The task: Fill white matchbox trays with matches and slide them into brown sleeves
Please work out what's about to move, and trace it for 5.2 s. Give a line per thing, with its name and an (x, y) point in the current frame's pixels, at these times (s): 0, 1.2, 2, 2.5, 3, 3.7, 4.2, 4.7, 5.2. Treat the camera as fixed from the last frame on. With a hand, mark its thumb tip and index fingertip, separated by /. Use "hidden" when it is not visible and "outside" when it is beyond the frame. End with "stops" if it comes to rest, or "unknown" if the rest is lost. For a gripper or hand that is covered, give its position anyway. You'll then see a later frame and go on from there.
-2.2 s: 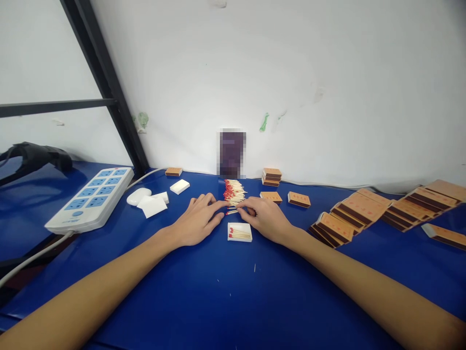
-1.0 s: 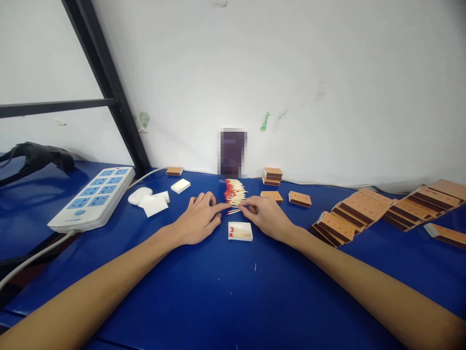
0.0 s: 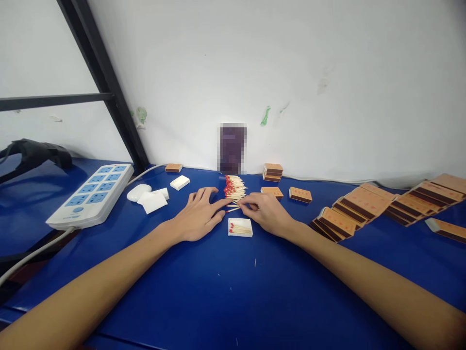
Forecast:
right hand: (241, 206)/(238, 209) (240, 204)/(237, 207) (241, 203)/(235, 205) (241, 204)/(235, 207) (243, 203)/(235, 204) (243, 203)/(235, 205) (247, 201)/(237, 199) stops

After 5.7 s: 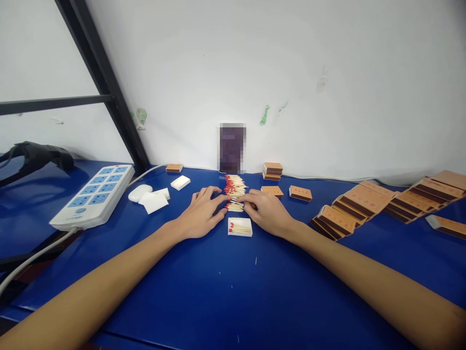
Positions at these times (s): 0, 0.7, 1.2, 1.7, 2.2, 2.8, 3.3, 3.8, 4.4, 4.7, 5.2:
small bunch of red-tipped matches: (235, 207) (235, 208) (233, 208) (234, 209) (234, 209) (233, 209) (233, 209) (233, 210) (234, 209) (234, 209) (238, 222)
left hand: (226, 208)/(233, 199) (228, 210)/(233, 202) (231, 209)/(229, 208) (231, 209)/(227, 210) (231, 208)/(225, 209) (230, 209)/(226, 206) (230, 209)/(225, 209) (231, 210)/(225, 211) (228, 211)/(229, 209) (227, 210)/(226, 210) (236, 222)/(228, 226)
right hand: (246, 202)/(237, 203) (246, 205)/(235, 206) (238, 206)/(237, 211) (235, 210)/(236, 214) (235, 209)/(236, 215) (235, 209)/(237, 214) (236, 209)/(238, 214) (236, 210)/(240, 213) (235, 210)/(241, 214) (235, 209)/(242, 214) (244, 226)/(253, 231)

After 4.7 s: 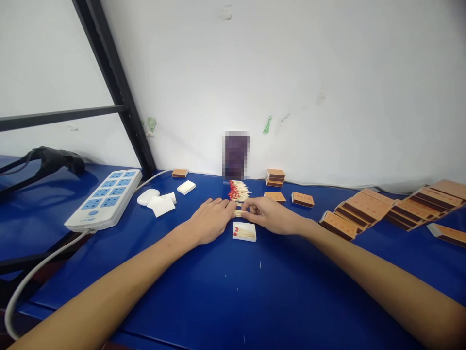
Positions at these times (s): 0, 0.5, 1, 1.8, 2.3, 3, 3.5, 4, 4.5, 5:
small bunch of red-tipped matches: (239, 214) (243, 227) stops
left hand: (233, 215)/(231, 214) (242, 226)/(234, 230) (243, 238)/(237, 223) (241, 231)/(244, 228) (242, 232)/(243, 230) (233, 215)/(235, 212) (229, 213)/(235, 205) (233, 216)/(236, 203) (232, 215)/(238, 206) (234, 214)/(236, 201)
right hand: (241, 213)/(247, 219) (249, 231)/(258, 236) (251, 231)/(247, 223) (250, 223)/(249, 227) (249, 230)/(250, 228) (249, 204)/(248, 206) (246, 207)/(241, 207) (246, 207)/(240, 209) (246, 206)/(239, 204) (248, 205)/(242, 206)

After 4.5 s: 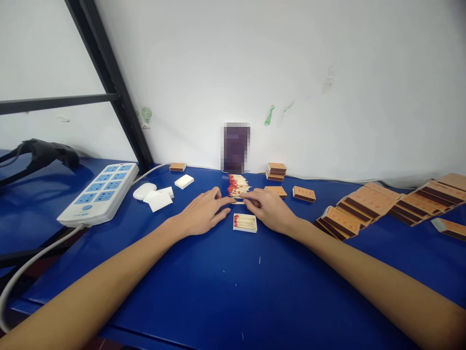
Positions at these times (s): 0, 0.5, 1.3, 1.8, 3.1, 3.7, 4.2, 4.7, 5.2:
right hand: (245, 200)/(238, 198) (247, 199)/(241, 200) (252, 201)/(247, 205) (252, 200)/(243, 202) (252, 198)/(243, 199) (251, 199)/(241, 198) (250, 200)/(240, 199) (251, 200)/(240, 199) (253, 198)/(243, 195)

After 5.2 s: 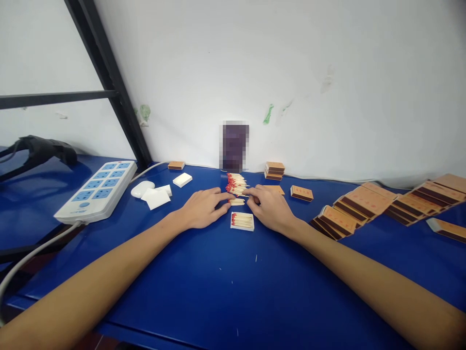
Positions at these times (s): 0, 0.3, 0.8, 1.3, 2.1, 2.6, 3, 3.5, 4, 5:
small bunch of red-tipped matches: (237, 202) (237, 202) (237, 202) (237, 202) (236, 205) (235, 205) (236, 205) (236, 204) (236, 205) (239, 222)
left hand: (231, 204)/(235, 197) (231, 204)/(236, 199) (231, 204)/(236, 198) (232, 204)/(235, 195) (231, 207)/(234, 200) (233, 206)/(233, 204) (233, 205)/(227, 206) (233, 205)/(231, 202) (224, 209)/(229, 207) (232, 232)/(231, 218)
right hand: (251, 197)/(241, 194) (246, 195)/(240, 194) (245, 194)/(245, 198) (247, 198)/(248, 202) (239, 198)/(241, 205) (234, 205)/(236, 210) (236, 206)/(238, 211) (235, 205)/(240, 209) (238, 207)/(243, 209) (246, 223)/(246, 228)

